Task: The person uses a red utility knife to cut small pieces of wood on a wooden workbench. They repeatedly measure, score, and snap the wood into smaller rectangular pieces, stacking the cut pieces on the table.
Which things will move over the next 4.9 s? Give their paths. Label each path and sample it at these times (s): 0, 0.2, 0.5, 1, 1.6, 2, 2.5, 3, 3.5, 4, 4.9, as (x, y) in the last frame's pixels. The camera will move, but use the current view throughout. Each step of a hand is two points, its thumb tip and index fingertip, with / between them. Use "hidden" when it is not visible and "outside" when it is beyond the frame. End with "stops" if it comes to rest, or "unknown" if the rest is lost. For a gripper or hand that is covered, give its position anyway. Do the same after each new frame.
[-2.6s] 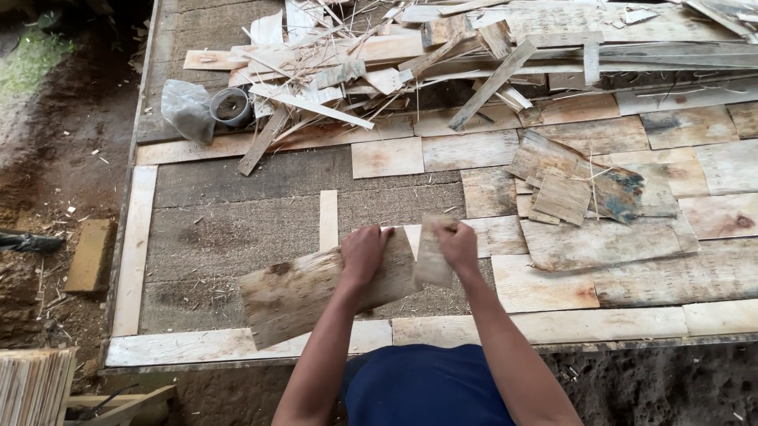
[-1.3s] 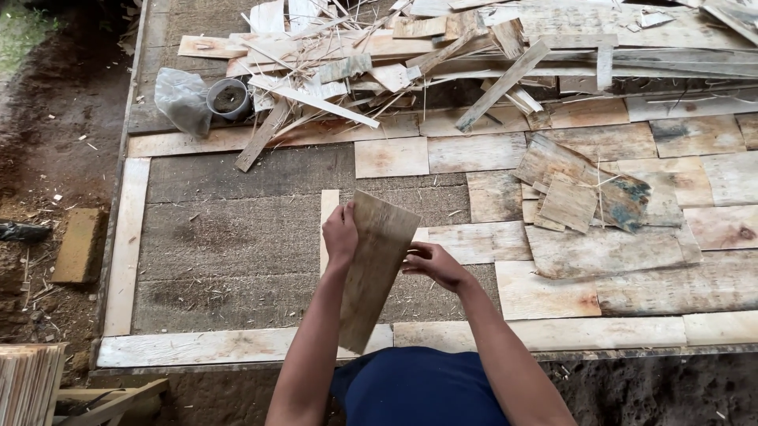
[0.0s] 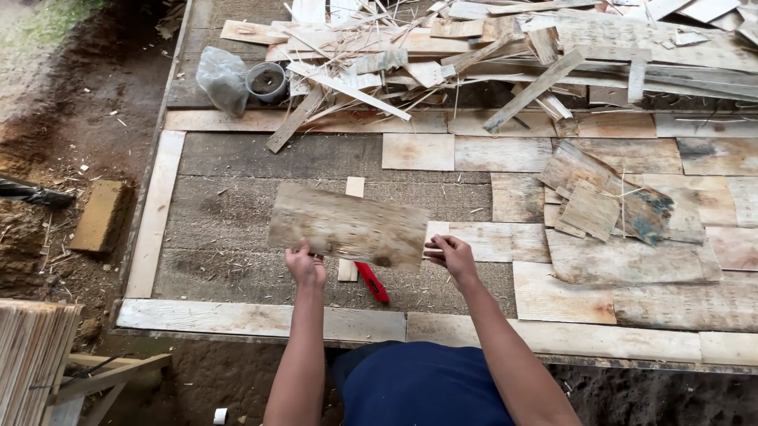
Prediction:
wide stained wood veneer sheet: (348, 225) (315, 231) (292, 241) (281, 242) (275, 238) (279, 235) (303, 223) (300, 220) (301, 221) stops
narrow pale wooden strip: (352, 230) (352, 230) (352, 230) (352, 230) (346, 223) (358, 218) (336, 212) (335, 215) (332, 217) (324, 214) (331, 217)
red utility knife: (372, 282) (372, 282) (371, 279) (362, 268) (344, 254) (361, 252) (340, 246) (338, 249) (334, 251) (328, 255) (360, 256)
left hand: (299, 236)/(289, 236) (271, 258)/(260, 261) (250, 265)/(239, 273) (244, 259)/(237, 269) (287, 267)/(278, 223) (293, 265)/(294, 213) (314, 254)/(323, 204) (329, 236)/(333, 204) (327, 238)/(335, 210) (331, 215)/(328, 205) (310, 202)/(321, 175)
right hand: (433, 235)/(431, 239) (400, 265)/(404, 264) (369, 284)/(385, 276) (356, 282)/(367, 277) (324, 274)/(352, 259) (340, 270)/(366, 260) (321, 265)/(344, 256) (316, 268)/(340, 258) (313, 266)/(339, 258) (318, 262)/(326, 258) (345, 255)/(348, 259)

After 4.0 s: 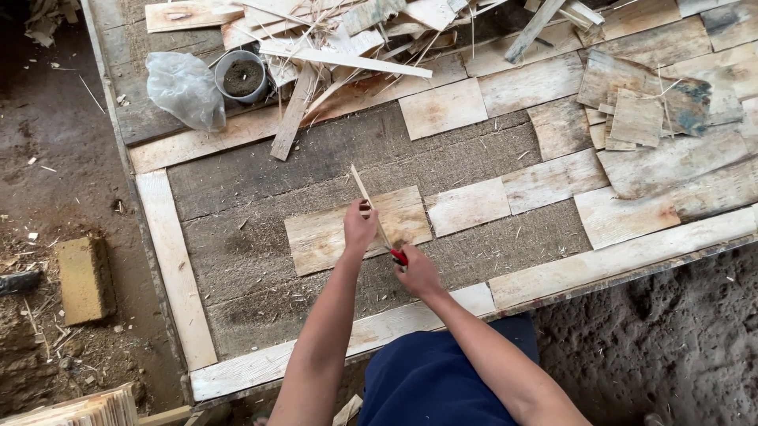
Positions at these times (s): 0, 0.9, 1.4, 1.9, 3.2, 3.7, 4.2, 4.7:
wide stained wood veneer sheet: (353, 230) (353, 230) (353, 230) (353, 230) (365, 223) (433, 214) stops
narrow pale wooden strip: (372, 213) (388, 216) (436, 248) (460, 246) (524, 216) (547, 245) (506, 287) (468, 244)
red utility knife: (399, 257) (433, 246) (512, 248) (491, 282) (570, 279) (610, 297) (585, 281) (509, 286)
left hand: (380, 211)/(370, 201) (369, 211)/(373, 178) (446, 261)/(458, 246) (469, 241)/(468, 224) (410, 260)/(393, 198) (478, 218)/(475, 185) (511, 272)/(521, 260) (464, 233)/(462, 220)
right hand: (393, 267)/(397, 260) (417, 250)/(420, 253) (503, 229)/(492, 236) (466, 285)/(473, 274) (553, 265)/(560, 261) (596, 274)/(603, 279) (561, 262)/(565, 272) (489, 288)/(489, 283)

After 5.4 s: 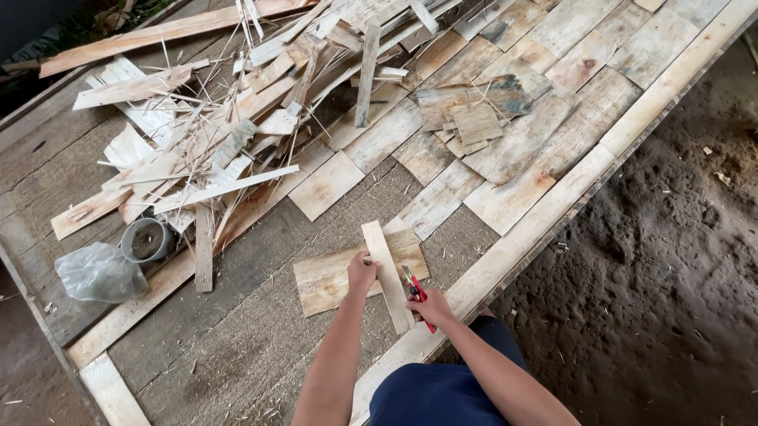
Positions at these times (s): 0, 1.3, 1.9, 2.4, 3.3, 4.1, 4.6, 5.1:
narrow pale wooden strip: (388, 277) (378, 251) stops
red utility knife: (419, 297) (411, 277) (413, 276) (413, 275) (412, 276) (413, 274) (413, 269) (393, 248)
left hand: (379, 262)/(369, 254) (390, 280)/(376, 250) stops
right hand: (406, 305)/(407, 300) (399, 292)/(401, 288) (400, 291)/(403, 287) (400, 292)/(402, 288) (400, 291)/(403, 288) (400, 291)/(403, 287) (401, 281)/(404, 284) (383, 257)/(391, 264)

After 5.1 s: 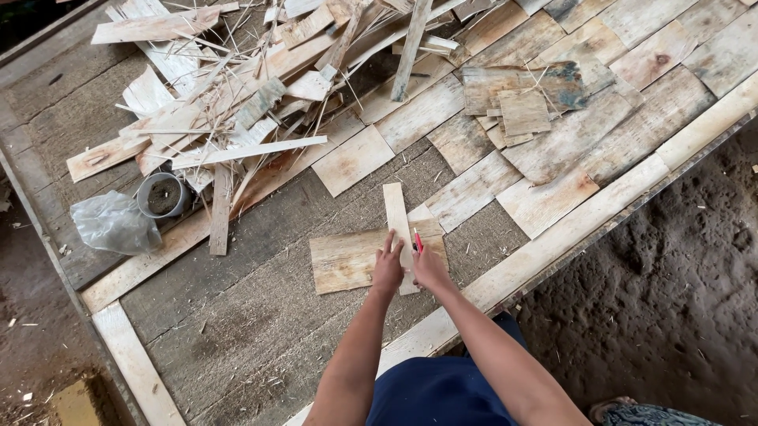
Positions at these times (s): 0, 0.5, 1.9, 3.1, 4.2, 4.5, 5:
wide stained wood veneer sheet: (374, 258) (374, 258) (379, 258) (369, 275) (291, 339) stops
narrow pale wooden strip: (400, 238) (400, 237) (402, 240) (387, 247) (307, 303) stops
red utility knife: (419, 245) (413, 238) (429, 297) (408, 285) (354, 329) (357, 325) (355, 332)
left hand: (406, 274)/(402, 244) (403, 274)/(402, 244) (402, 276)/(382, 234) (368, 297)/(363, 252) (305, 342)/(297, 320) (309, 348)/(306, 321) (315, 321)/(304, 314)
right hand: (409, 254)/(415, 260) (403, 249)/(411, 255) (424, 310)/(428, 314) (391, 303)/(407, 301) (345, 340)/(347, 333) (347, 336)/(348, 329) (345, 346)/(347, 336)

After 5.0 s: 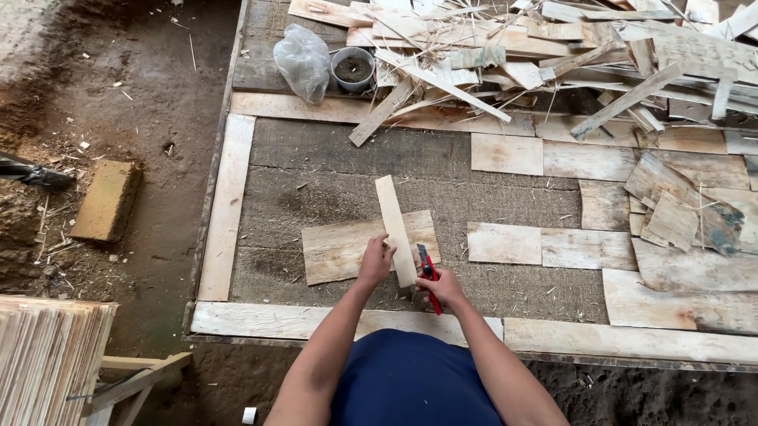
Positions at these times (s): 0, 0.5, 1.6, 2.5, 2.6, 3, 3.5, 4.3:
narrow pale wooden strip: (396, 231) (388, 232) (364, 243) (394, 246) stops
red utility knife: (429, 277) (430, 272) (443, 264) (425, 279) (425, 279) (423, 278) stops
left hand: (396, 246)/(388, 235) (391, 251)/(387, 245) (376, 237)/(380, 232) (395, 246)/(382, 218) (398, 251)/(387, 221) (389, 250)/(384, 220) (391, 255)/(380, 222) (396, 263)/(384, 228)
right hand: (414, 281)/(417, 276) (415, 272)/(418, 269) (425, 260)/(433, 260) (409, 282)/(414, 275) stops

